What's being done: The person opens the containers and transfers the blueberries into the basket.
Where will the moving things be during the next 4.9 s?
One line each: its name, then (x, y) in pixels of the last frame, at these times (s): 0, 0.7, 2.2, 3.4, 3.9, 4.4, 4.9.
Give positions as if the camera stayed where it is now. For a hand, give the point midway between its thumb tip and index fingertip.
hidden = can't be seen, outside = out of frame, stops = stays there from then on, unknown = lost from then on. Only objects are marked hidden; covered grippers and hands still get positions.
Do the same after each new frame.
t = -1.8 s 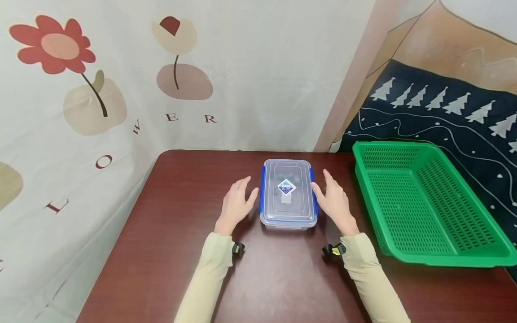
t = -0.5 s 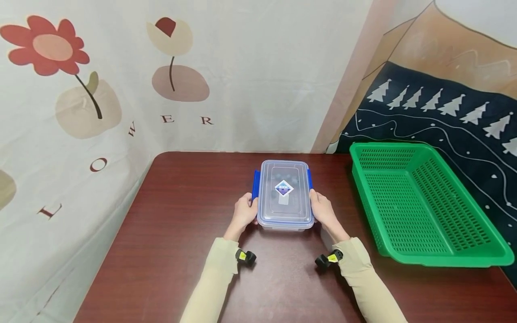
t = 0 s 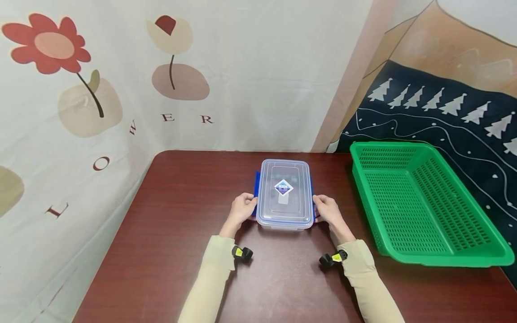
clear plastic lid with a diamond label: (285, 192) (284, 192) (240, 179) (208, 204) stops
left hand: (250, 199) (255, 191) (207, 181) (175, 205) (177, 208) (177, 206) (200, 188)
right hand: (306, 199) (303, 192) (258, 181) (222, 210) (221, 216) (223, 200) (253, 174)

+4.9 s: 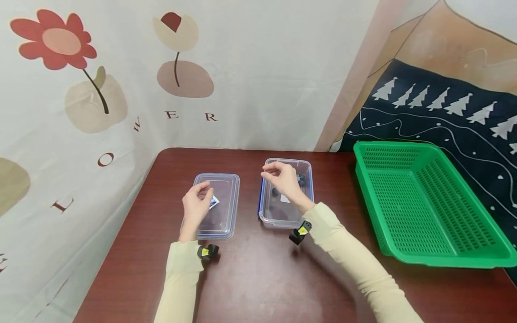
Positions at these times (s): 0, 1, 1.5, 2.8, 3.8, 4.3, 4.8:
blueberry: (275, 192) (275, 192) (275, 192) (275, 189) (291, 164) (325, 154) (365, 154)
left hand: (202, 186) (256, 190) stops
right hand: (256, 173) (265, 177) (265, 184) (268, 189) (285, 165) (320, 156) (357, 154)

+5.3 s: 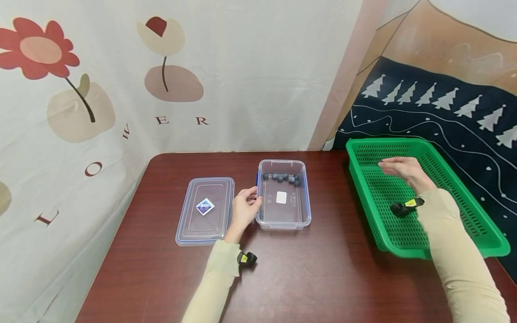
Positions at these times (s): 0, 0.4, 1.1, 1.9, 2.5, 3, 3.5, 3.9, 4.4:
blueberry: (380, 164) (366, 170) stops
right hand: (371, 163) (376, 168) (356, 149) (309, 145) (279, 155) (264, 165) (258, 172) (258, 176) (259, 179)

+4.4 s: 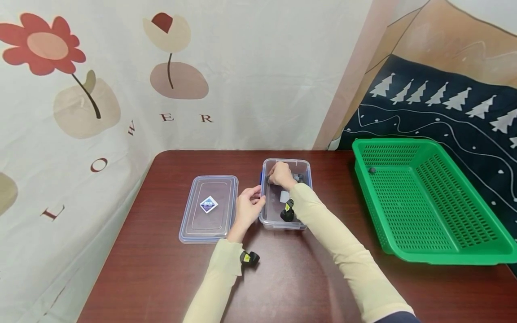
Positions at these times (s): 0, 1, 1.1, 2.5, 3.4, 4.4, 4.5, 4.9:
blueberry: (270, 178) (296, 159) (301, 158) (390, 163) (397, 179) (396, 170) stops
right hand: (263, 178) (290, 160) (294, 160) (383, 163) (391, 173) (342, 147) (334, 147) (307, 150)

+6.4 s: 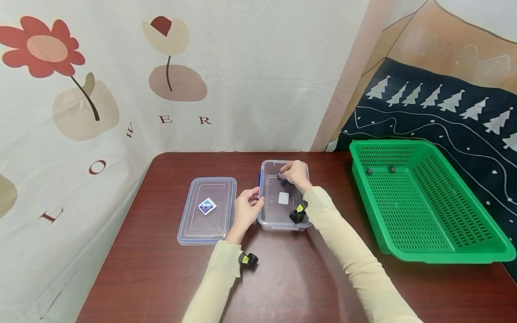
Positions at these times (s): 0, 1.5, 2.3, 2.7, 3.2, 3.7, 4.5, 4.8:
blueberry: (284, 181) (281, 181) (300, 161) (313, 154) (340, 150) (373, 152) (390, 170) (373, 182)
right hand: (274, 174) (273, 180) (292, 161) (307, 154) (334, 148) (366, 150) (384, 165) (382, 159)

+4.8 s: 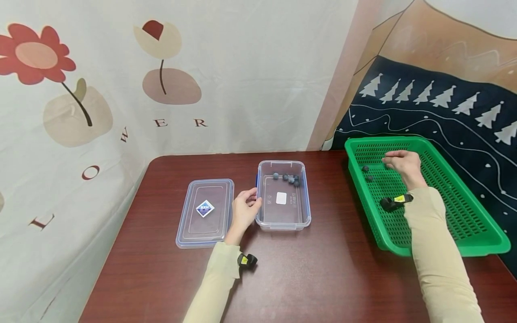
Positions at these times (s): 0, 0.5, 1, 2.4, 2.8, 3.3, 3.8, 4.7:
blueberry: (275, 176) (275, 176) (275, 176) (275, 176) (275, 176) (271, 176) (265, 177) (267, 172)
right hand: (377, 157) (359, 143) (334, 138) (269, 166) (268, 173) (266, 176) (258, 177) (261, 174)

